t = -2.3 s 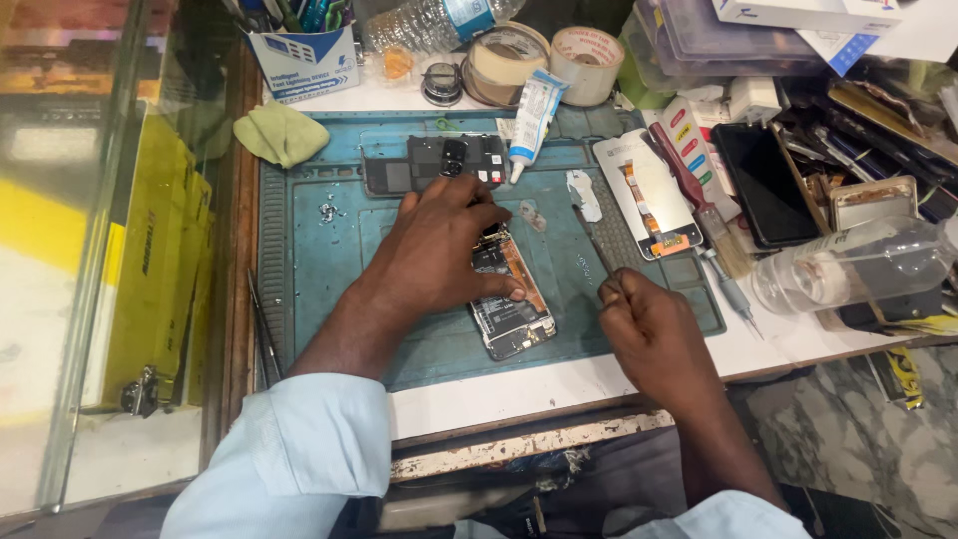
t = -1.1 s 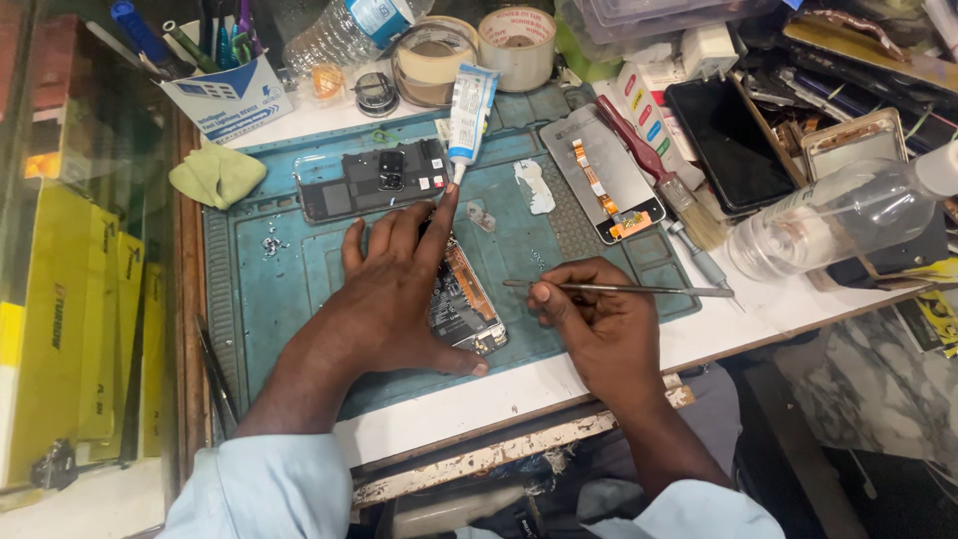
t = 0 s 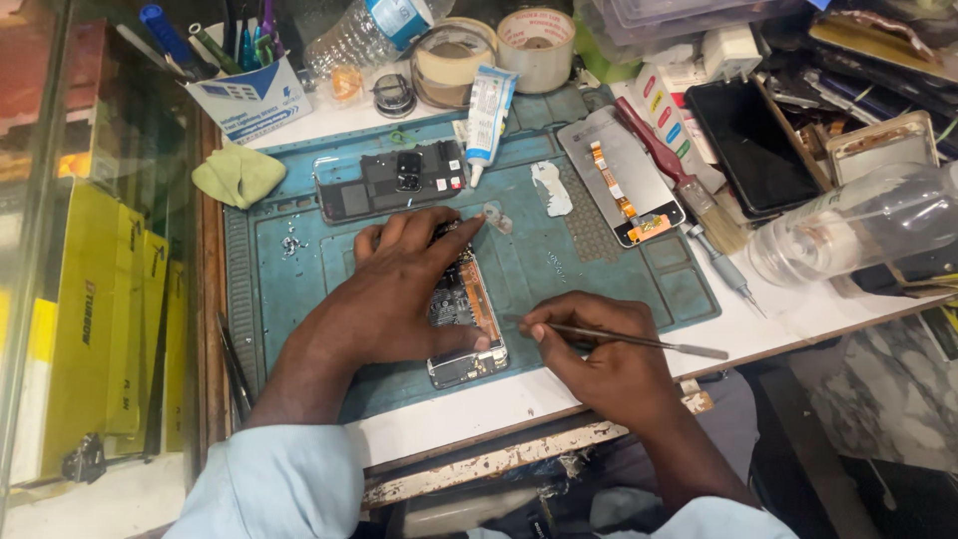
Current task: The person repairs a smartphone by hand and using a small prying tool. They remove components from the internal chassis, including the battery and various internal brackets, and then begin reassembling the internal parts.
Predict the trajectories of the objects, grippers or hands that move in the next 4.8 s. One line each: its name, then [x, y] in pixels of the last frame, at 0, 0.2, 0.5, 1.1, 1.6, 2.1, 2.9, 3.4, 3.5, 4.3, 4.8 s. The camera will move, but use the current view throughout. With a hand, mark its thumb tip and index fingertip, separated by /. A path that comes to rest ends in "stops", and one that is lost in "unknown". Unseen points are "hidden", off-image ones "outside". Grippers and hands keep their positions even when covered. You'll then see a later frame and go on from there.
thin metal prying tool: [617, 337] [618, 342] [612, 341] [618, 336] [617, 337] [612, 333] [568, 355] [488, 407] [491, 401] [608, 384] [615, 380]
left hand: [474, 361]/[476, 220] [472, 346]/[474, 221] [472, 348]/[474, 224] [472, 348]/[474, 230] [475, 365]/[473, 233] [472, 371]/[477, 232] [378, 238]/[390, 204] [365, 256]/[398, 238] [367, 256]/[397, 238] [382, 257]/[401, 243] [402, 276]/[409, 243]
right hand: [537, 334]/[533, 323] [541, 347]/[533, 334] [539, 349]/[530, 336] [537, 349]/[534, 340] [538, 347]/[533, 340] [533, 344]/[529, 333] [529, 338]/[514, 319] [430, 394]/[449, 362] [436, 390]/[455, 360] [542, 347]/[528, 317] [529, 368]/[524, 358]

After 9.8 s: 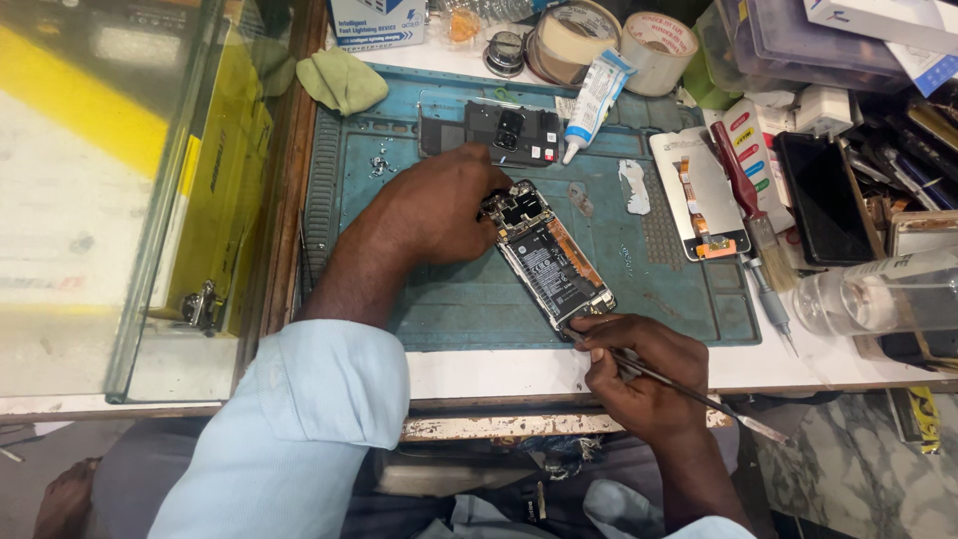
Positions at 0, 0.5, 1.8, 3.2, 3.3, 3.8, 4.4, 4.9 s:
opened smartphone with exposed battery: [548, 259] [548, 259] [548, 261] [556, 269] [552, 268] [554, 272] [540, 272] [527, 271]
thin metal prying tool: [675, 385] [677, 386] [587, 387] [623, 383] [620, 374] [679, 370] [700, 360] [678, 362]
left hand: [484, 229]/[501, 197] [484, 229]/[502, 198] [485, 227]/[503, 198] [536, 335]/[586, 258] [532, 333]/[592, 262] [534, 339]/[583, 266] [542, 335]/[556, 264] [547, 339]/[557, 246]
right hand: [595, 345]/[594, 345] [594, 345]/[591, 344] [563, 331]/[571, 324] [575, 332]/[597, 323] [568, 331]/[592, 320] [622, 317]/[636, 313] [661, 305]/[662, 293] [636, 309]/[638, 298]

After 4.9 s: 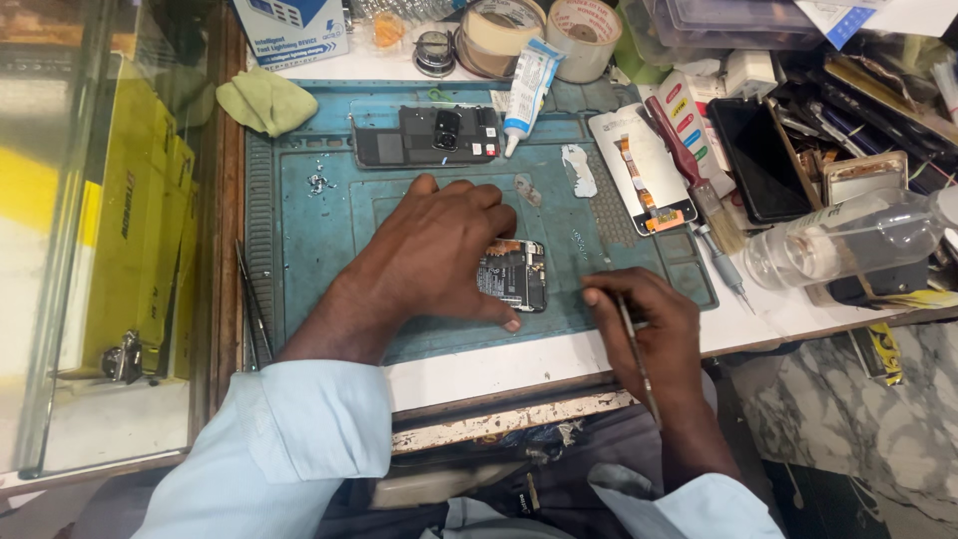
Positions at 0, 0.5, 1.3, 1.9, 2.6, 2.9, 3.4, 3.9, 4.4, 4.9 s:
opened smartphone with exposed battery: [476, 271] [480, 271] [490, 239] [495, 241] [487, 244] [491, 231] [480, 226] stops
thin metal prying tool: [633, 341] [606, 344] [638, 322] [628, 310] [604, 293] [604, 261] [600, 258] [594, 260] stops
left hand: [504, 336]/[503, 242] [498, 316]/[494, 260] [531, 256]/[496, 239] [529, 266]/[494, 240] [514, 285]/[507, 214] [442, 256]/[469, 202] [455, 214]/[465, 202] [448, 214]/[452, 212] stops
right hand: [587, 295]/[588, 284] [557, 308]/[554, 288] [607, 278]/[602, 264] [575, 277]/[585, 242] [558, 266]/[565, 247] [558, 237]/[572, 224] [557, 229]/[564, 215] stops

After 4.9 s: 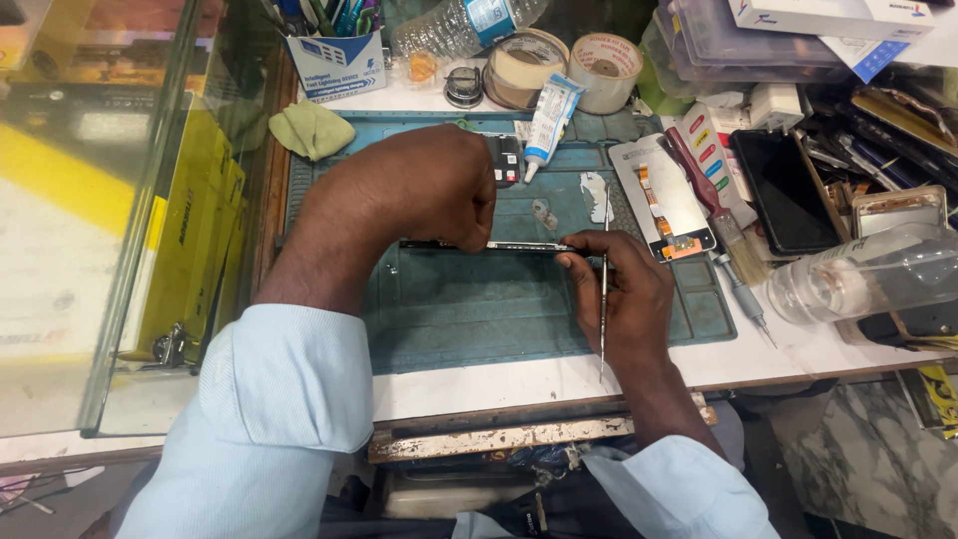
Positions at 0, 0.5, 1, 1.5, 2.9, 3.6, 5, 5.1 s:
opened smartphone with exposed battery: [486, 246] [486, 246] [487, 245] [487, 246] [480, 251] [517, 282] [515, 260] [516, 260]
thin metal prying tool: [603, 289] [604, 290] [604, 290] [604, 292] [584, 334] [622, 308] stops
left hand: [458, 238]/[465, 235] [462, 232]/[462, 232] [461, 228]/[458, 232] [474, 229]/[473, 223] [543, 316]/[500, 189] [544, 341]/[513, 212] [554, 325]/[511, 203] [554, 325]/[510, 203]
right hand: [564, 254]/[573, 240] [564, 252]/[572, 240] [564, 254]/[572, 240] [566, 252]/[577, 239] [546, 302]/[557, 279] [550, 287]/[581, 279] [553, 277]/[592, 269] [555, 277]/[592, 270]

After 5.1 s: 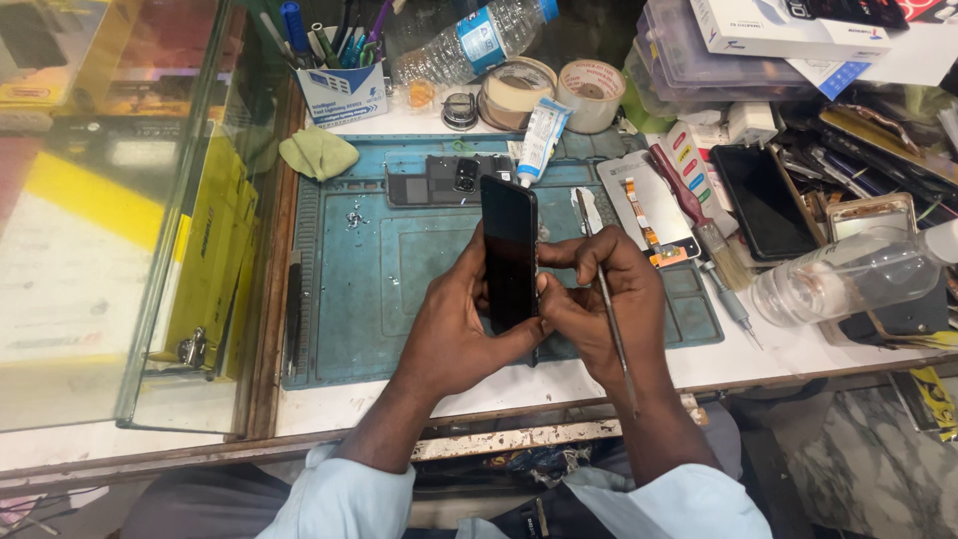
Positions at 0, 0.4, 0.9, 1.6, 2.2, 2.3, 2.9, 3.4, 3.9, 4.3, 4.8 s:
thin metal prying tool: [608, 304] [612, 301] [615, 302] [603, 311] [627, 318] [626, 317] stops
left hand: [547, 326]/[504, 215] [547, 326]/[505, 212] [547, 308]/[498, 216] [533, 295]/[474, 206] [535, 314]/[500, 222] [536, 315]/[507, 227] [535, 314]/[511, 229] [537, 314]/[508, 227] [537, 316]/[509, 225] [538, 318]/[509, 224] [534, 317]/[500, 215]
right hand: [547, 282]/[580, 274] [547, 279]/[578, 274] [556, 275]/[578, 274] [541, 278]/[569, 279] [558, 263]/[588, 278] [557, 262]/[588, 276] [545, 271]/[582, 284] stops

